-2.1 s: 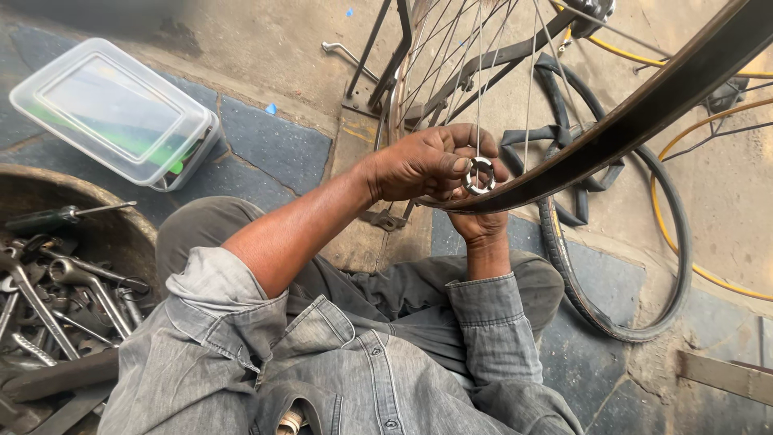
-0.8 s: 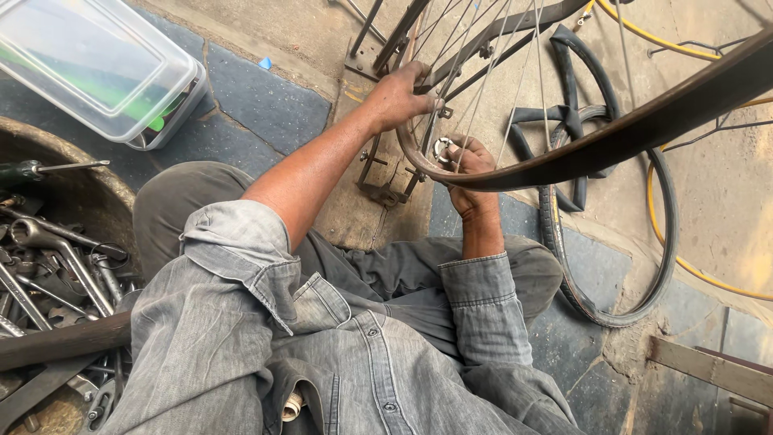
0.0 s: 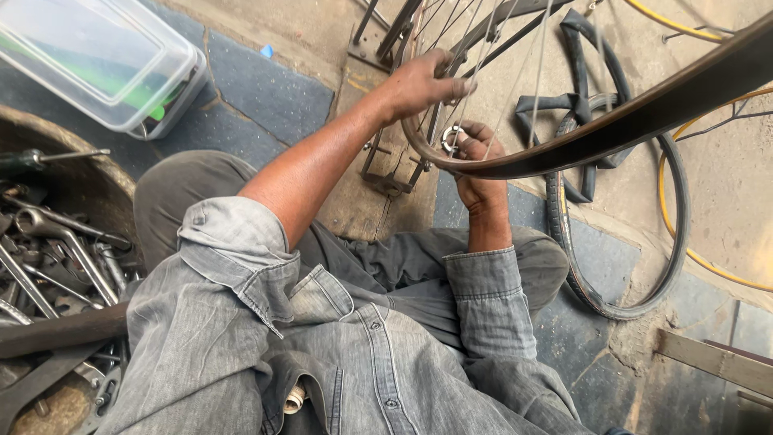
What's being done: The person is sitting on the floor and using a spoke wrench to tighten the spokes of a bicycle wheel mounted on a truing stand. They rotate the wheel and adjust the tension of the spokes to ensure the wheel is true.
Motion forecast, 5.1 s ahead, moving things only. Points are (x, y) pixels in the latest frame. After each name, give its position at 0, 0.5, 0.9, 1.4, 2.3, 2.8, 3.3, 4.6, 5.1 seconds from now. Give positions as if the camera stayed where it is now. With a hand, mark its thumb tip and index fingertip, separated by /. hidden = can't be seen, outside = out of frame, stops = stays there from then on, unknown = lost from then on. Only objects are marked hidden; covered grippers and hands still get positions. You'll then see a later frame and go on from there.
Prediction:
spoked bicycle wheel without tire: (556, 66) (553, 73) outside (508, 53) stops
left hand: (472, 90)/(448, 55) (461, 71)/(441, 53) (462, 37)/(455, 10) outside outside unknown
right hand: (461, 138)/(459, 123) (465, 139)/(459, 131) (476, 135)/(469, 144) (737, 32)/(691, 21) (394, 169)/(404, 159) (384, 171)/(389, 162) (414, 109)/(423, 122) (400, 106)/(404, 122) (402, 106)/(407, 120)

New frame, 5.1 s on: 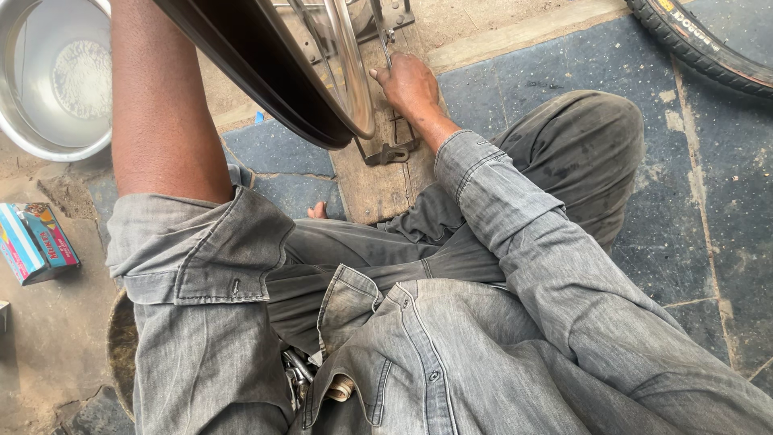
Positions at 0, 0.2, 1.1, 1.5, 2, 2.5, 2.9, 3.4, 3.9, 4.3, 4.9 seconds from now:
spoked bicycle wheel without tire: (284, 60) (279, 60) (274, 42) (272, 41) (267, 42) (264, 47) (263, 48) (261, 51) (261, 59) (257, 56) (254, 49)
left hand: (206, 38)/(196, 31) (214, 39)/(205, 34) (363, 163)/(341, 127) (363, 153)/(348, 132) (362, 149)/(351, 130) (366, 148)/(354, 136) (365, 146)/(356, 134) (357, 141)/(353, 135) (334, 150)/(326, 125) (308, 43)/(287, 18) (328, 53)/(337, 28)

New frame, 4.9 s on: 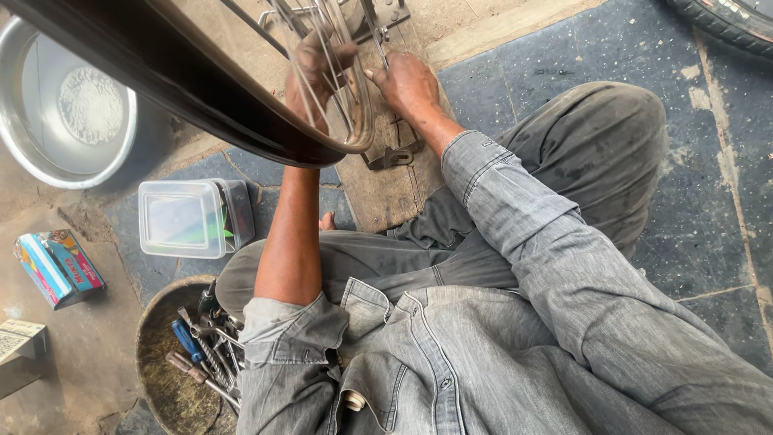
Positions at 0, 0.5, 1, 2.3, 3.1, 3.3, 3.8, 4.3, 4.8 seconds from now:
spoked bicycle wheel without tire: (230, 66) (232, 64) (254, 70) outside outside outside outside outside outside
round silver spoke wrench: hidden hidden hidden (348, 42) (283, 114) (281, 115) (286, 119) (287, 124) (316, 117)
left hand: (306, 63)/(316, 32) (285, 56)/(280, 18) (304, 59)/(290, 19) (281, 39)/(289, 17) (263, 46)/(274, 11) (264, 46)/(268, 3) (274, 46)/outside (268, 54)/(270, 8) (258, 68)/(259, 21)
right hand: (367, 74)/(390, 73) (368, 72)/(392, 72) (364, 70)/(388, 70) (345, 33)/(340, 18) (270, 101)/(278, 92) (270, 106)/(275, 95) (279, 120)/(279, 98) (290, 132)/(284, 121) (304, 109)/(302, 101)

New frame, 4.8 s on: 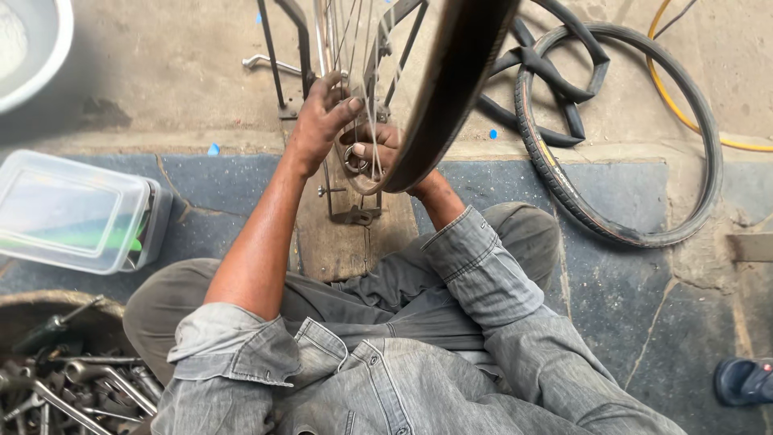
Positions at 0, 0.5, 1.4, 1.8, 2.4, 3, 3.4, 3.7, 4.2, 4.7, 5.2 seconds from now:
spoked bicycle wheel without tire: (411, 73) (379, 87) (373, 92) (319, 71) (300, 76) (303, 72) (298, 76) (296, 86) (333, 104) (330, 113) (338, 116)
round silver spoke wrench: (355, 158) hidden hidden hidden (349, 147) (348, 147) (347, 146) (346, 146) (360, 143) (342, 142) (339, 133)
left hand: (358, 102)/(335, 72) (350, 103)/(355, 94) (359, 104)/(353, 97) (340, 109)/(346, 98) (344, 105)/(343, 90) (334, 109)/(336, 105) (338, 116)/(338, 103) (333, 98)/(333, 91) (357, 122)/(354, 123) (342, 122)/(343, 122) (334, 121)/(337, 128)
right hand: (355, 147)/(344, 142) (371, 129)/(368, 116) (362, 145)/(354, 128) (341, 152)/(349, 140) (335, 156)/(351, 140) (348, 147)/(352, 129) (339, 156)/(359, 158) (335, 157)/(353, 163) (355, 160)/(364, 167) (582, 215)/(606, 204) (625, 237)/(627, 243)

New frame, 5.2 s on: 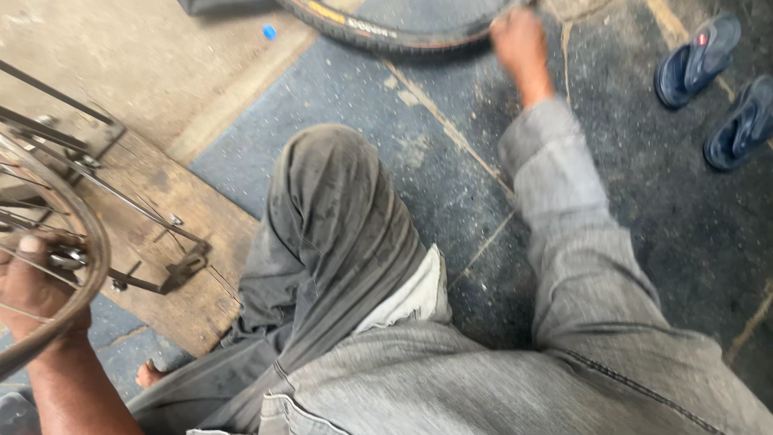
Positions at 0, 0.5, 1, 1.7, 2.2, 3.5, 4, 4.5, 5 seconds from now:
spoked bicycle wheel without tire: (42, 248) (24, 246) outside (57, 195) outside (11, 193) (5, 194) outside outside
round silver spoke wrench: (69, 256) (76, 276) hidden hidden hidden (39, 292) (45, 282) (42, 285) (82, 226)
left hand: (44, 257)/(61, 256) (71, 280)/(71, 267) (89, 259)/(85, 256) (97, 245)/(84, 246) (44, 256)/(73, 257) outside/(0, 232) outside/(9, 236) (45, 287)/(34, 265) (61, 229)/(58, 237)
right hand: (492, 27)/(500, 31) (305, 64)/(318, 68) (125, 265)/(124, 240) (120, 252)/(112, 239) (76, 266)/(77, 262) (8, 292)/(24, 280) (32, 290)/(38, 269) (23, 317)/outside (64, 232)/(66, 223)

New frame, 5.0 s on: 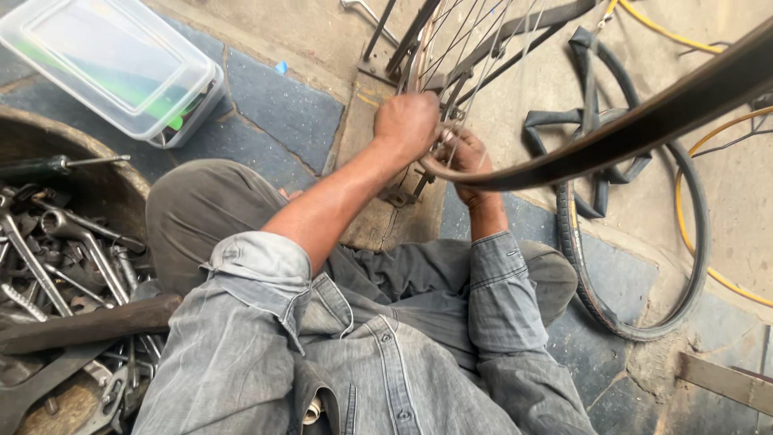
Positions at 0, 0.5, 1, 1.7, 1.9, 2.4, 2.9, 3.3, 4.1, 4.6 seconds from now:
spoked bicycle wheel without tire: (556, 79) (554, 92) (479, 31) (490, 56) (471, 48) (465, 52) (479, 40) outside (538, 107) (523, 108)
round silver spoke wrench: (446, 138) (430, 134) (425, 138) (418, 144) (405, 148) (428, 142) (465, 127) (469, 141) (421, 135) (417, 122)
left hand: (435, 121)/(422, 117) (429, 117)/(427, 122) (450, 126)/(459, 127) (446, 147)/(449, 142) (444, 147)/(423, 137) (452, 118)/(435, 118) (460, 114)/(454, 101) (459, 114)/(461, 101) (443, 98)/(424, 63) (438, 93)/(433, 69)
right hand: (446, 130)/(439, 124) (447, 133)/(438, 125) (453, 134)/(439, 131) (437, 137)/(425, 132) (423, 138)/(414, 132) (448, 131)/(432, 133) (470, 133)/(462, 134) (472, 137)/(463, 125) (428, 135)/(418, 119) (403, 133)/(410, 114)

